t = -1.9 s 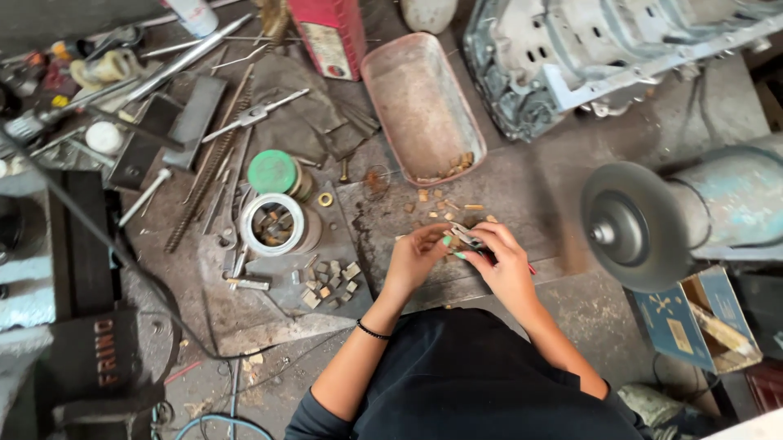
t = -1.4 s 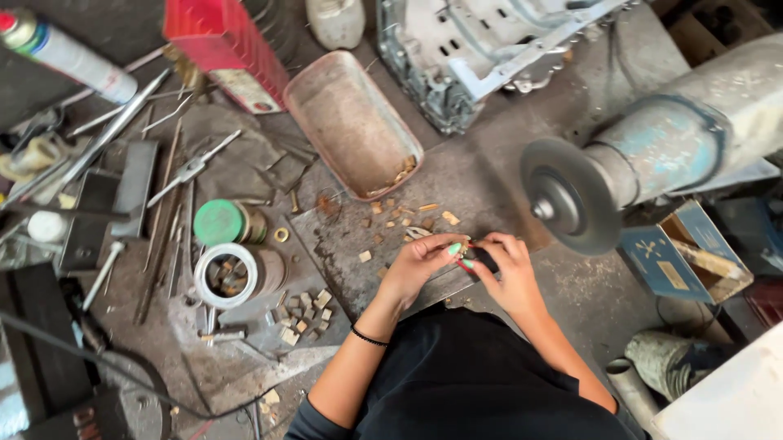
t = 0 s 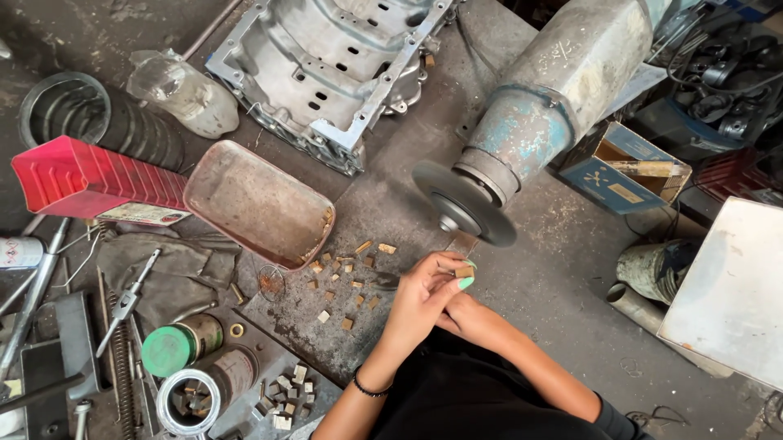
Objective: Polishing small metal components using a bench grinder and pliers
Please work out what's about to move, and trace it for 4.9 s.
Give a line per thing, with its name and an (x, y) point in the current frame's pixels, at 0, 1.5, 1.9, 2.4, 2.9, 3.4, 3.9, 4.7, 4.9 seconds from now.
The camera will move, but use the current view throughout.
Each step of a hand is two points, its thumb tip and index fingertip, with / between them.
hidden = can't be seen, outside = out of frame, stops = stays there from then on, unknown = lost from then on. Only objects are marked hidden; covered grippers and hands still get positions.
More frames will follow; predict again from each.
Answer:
red-handled pliers: hidden (524, 333) (511, 310) (509, 314) (514, 321) (524, 325) (517, 326) (516, 317) (519, 323)
small brass block: (464, 271) (513, 308) (499, 280) (499, 282) (511, 282) (525, 290) (512, 287) (506, 282) (515, 296)
left hand: (468, 284)/(468, 269) (511, 316)/(521, 305) (505, 292)/(510, 274) (511, 287)/(517, 275) (516, 287)/(522, 275) (527, 300)/(533, 288) (515, 295)/(520, 285) (523, 295)/(526, 268) (509, 301)/(523, 285)
right hand: (435, 311)/(429, 304) (535, 360)/(510, 353) (512, 332)/(510, 343) (510, 336)/(520, 340) (519, 341)/(528, 347) (532, 344)/(540, 352) (519, 342)/(527, 351) (506, 329)/(512, 340) (515, 342)/(529, 354)

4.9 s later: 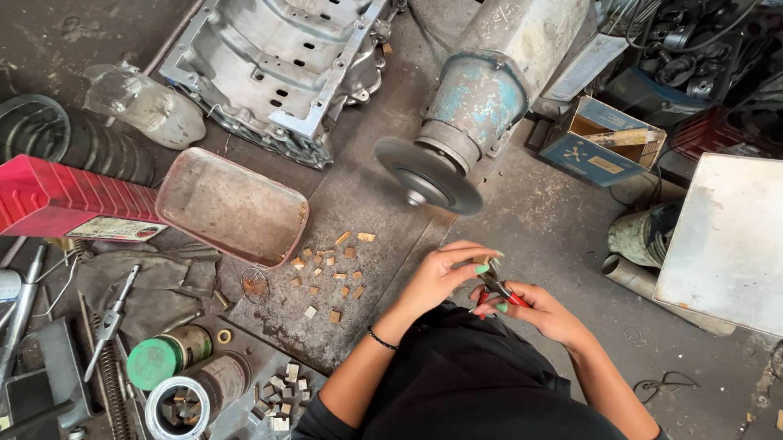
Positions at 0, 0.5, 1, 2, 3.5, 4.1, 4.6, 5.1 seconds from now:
red-handled pliers: (494, 286) (499, 294) (487, 261) (495, 259) (486, 245) (490, 255) (500, 289) (488, 261)
small brass block: (488, 260) (490, 272) (477, 238) (479, 233) (471, 220) (478, 231) (505, 263) (429, 169)
left hand: (483, 266)/(495, 249) (485, 278)/(495, 265) (478, 246)/(482, 231) (504, 253)/(503, 237) (497, 232)/(504, 217) (498, 249)/(504, 237) (509, 298)/(507, 293) (502, 257)/(503, 247)
right hand: (492, 305)/(507, 315) (496, 309)/(505, 315) (477, 273)/(477, 293) (485, 289)/(498, 242) (488, 281)/(503, 249) (484, 284)/(500, 249) (502, 330)/(468, 316) (483, 262)/(472, 280)

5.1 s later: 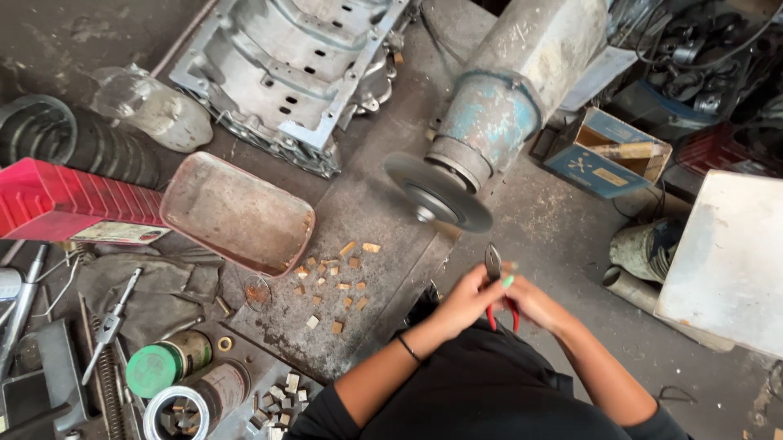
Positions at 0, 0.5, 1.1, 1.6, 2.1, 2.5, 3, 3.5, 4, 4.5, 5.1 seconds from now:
red-handled pliers: (495, 279) (486, 290) (464, 313) (459, 315) (456, 318) (452, 296) (418, 255) (406, 263) (414, 256) (400, 266) (402, 281)
small brass block: (441, 187) (387, 115) (387, 115) (383, 149) (378, 187) (373, 221) (380, 262) (383, 255) (361, 246) (359, 253) (372, 261)
left hand: (511, 277)/(511, 265) (490, 284)/(495, 287) (365, 160)/(374, 139) (370, 146)/(402, 114) (372, 145)/(379, 124) (371, 227)/(379, 213) (386, 273)/(382, 251) (386, 263)/(380, 245) (363, 257)/(361, 235) (361, 257)/(361, 241) (381, 268)/(365, 234)
right hand: (490, 279)/(478, 296) (479, 307)/(467, 288) (470, 326)/(452, 313) (474, 328)/(454, 312) (472, 328)/(455, 316) (464, 312)/(449, 302) (405, 273)/(398, 265) (402, 278)/(402, 257) (408, 268)/(398, 250) (413, 279)/(399, 263) (422, 301)/(404, 288)

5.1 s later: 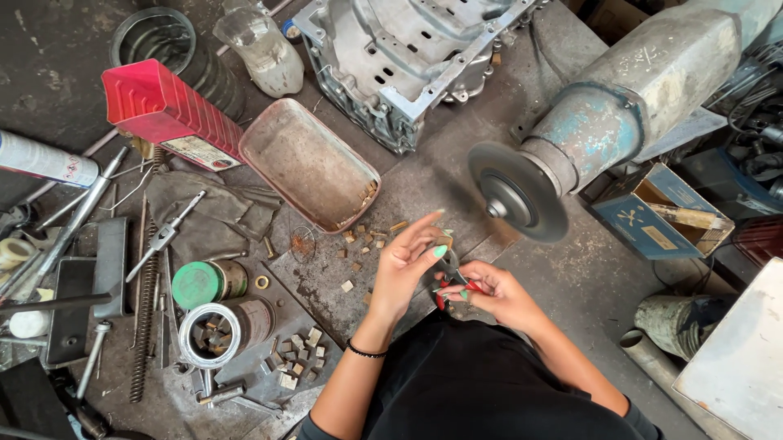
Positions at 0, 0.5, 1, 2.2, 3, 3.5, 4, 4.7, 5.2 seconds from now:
red-handled pliers: (451, 273) (458, 274) (466, 273) (465, 282) (461, 283) (464, 285) (465, 286) (467, 284) (468, 279)
small brass block: (442, 241) (455, 250) (462, 247) (452, 262) (447, 265) (450, 265) (455, 268) (453, 260) (446, 254)
left hand: (445, 251)/(437, 214) (454, 259)/(453, 231) (458, 255)/(464, 241) (452, 274)/(461, 257) (446, 277)/(454, 264) (453, 279)/(462, 256) (456, 278)/(468, 259) (459, 274)/(460, 252) (455, 267)/(456, 244)
right hand: (465, 297)/(452, 279) (472, 296)/(466, 280) (465, 294)/(455, 275) (472, 293)/(462, 285) (466, 295)/(462, 287) (469, 300)/(461, 292) (465, 298)/(455, 288) (470, 298)/(460, 291) (467, 292)/(459, 284)

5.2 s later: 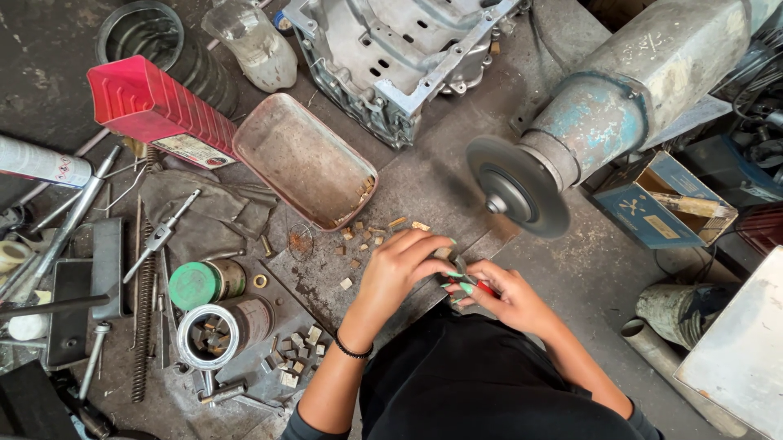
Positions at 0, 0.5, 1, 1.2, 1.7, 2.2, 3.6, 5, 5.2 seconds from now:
red-handled pliers: (466, 276) (466, 284) (468, 277) (456, 279) (437, 293) (440, 292) (545, 266) (542, 263) (531, 261)
small brass block: (443, 253) (449, 266) (451, 260) (452, 257) (432, 267) (422, 261) (552, 243) (539, 239) (497, 237)
left hand: (452, 266)/(453, 243) (458, 282)/(455, 260) (460, 284)/(466, 242) (461, 278)/(463, 230) (404, 227)/(444, 278) (388, 227)/(433, 274) (564, 281)/(558, 259) (558, 280)/(557, 259) (549, 279)/(551, 259)
right hand: (465, 290)/(457, 282) (471, 293)/(464, 286) (464, 288)/(459, 277) (460, 291)/(454, 283) (448, 306)/(446, 299) (453, 338)/(414, 307) (533, 286)/(551, 265) (532, 286)/(549, 264) (532, 288)/(544, 274)

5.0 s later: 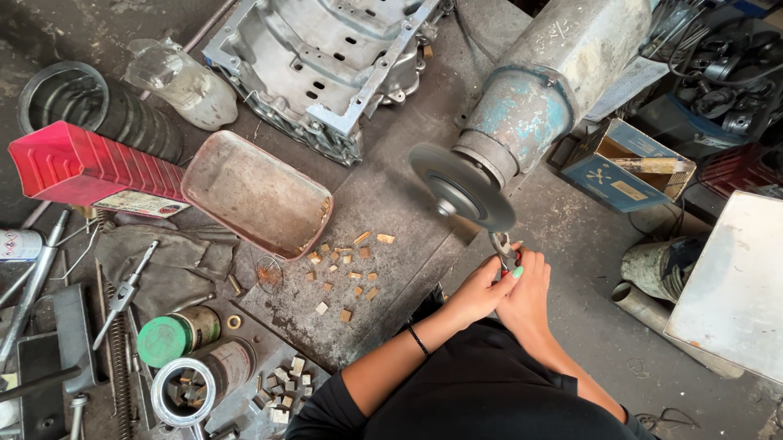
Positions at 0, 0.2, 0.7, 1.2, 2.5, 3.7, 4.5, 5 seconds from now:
red-handled pliers: (505, 254) (495, 253) (508, 270) (499, 276) (486, 298) (488, 290) (504, 284) (506, 255)
small brass block: (497, 232) (457, 236) (457, 236) (459, 232) (469, 277) (475, 273) (498, 256) (499, 231)
left hand: (520, 270)/(517, 248) (512, 269)/(512, 249) (476, 268)/(481, 259) (460, 240)/(460, 229) (477, 292)/(477, 270) (485, 300)/(488, 247) (516, 290)/(521, 268) (528, 253)/(532, 260)
right hand: (502, 277)/(513, 254) (502, 279)/(511, 264) (503, 293)/(508, 293) (500, 296)/(491, 294) (486, 318)/(472, 299) (489, 307)/(482, 293) (495, 317)/(499, 277) (497, 293)/(517, 252)

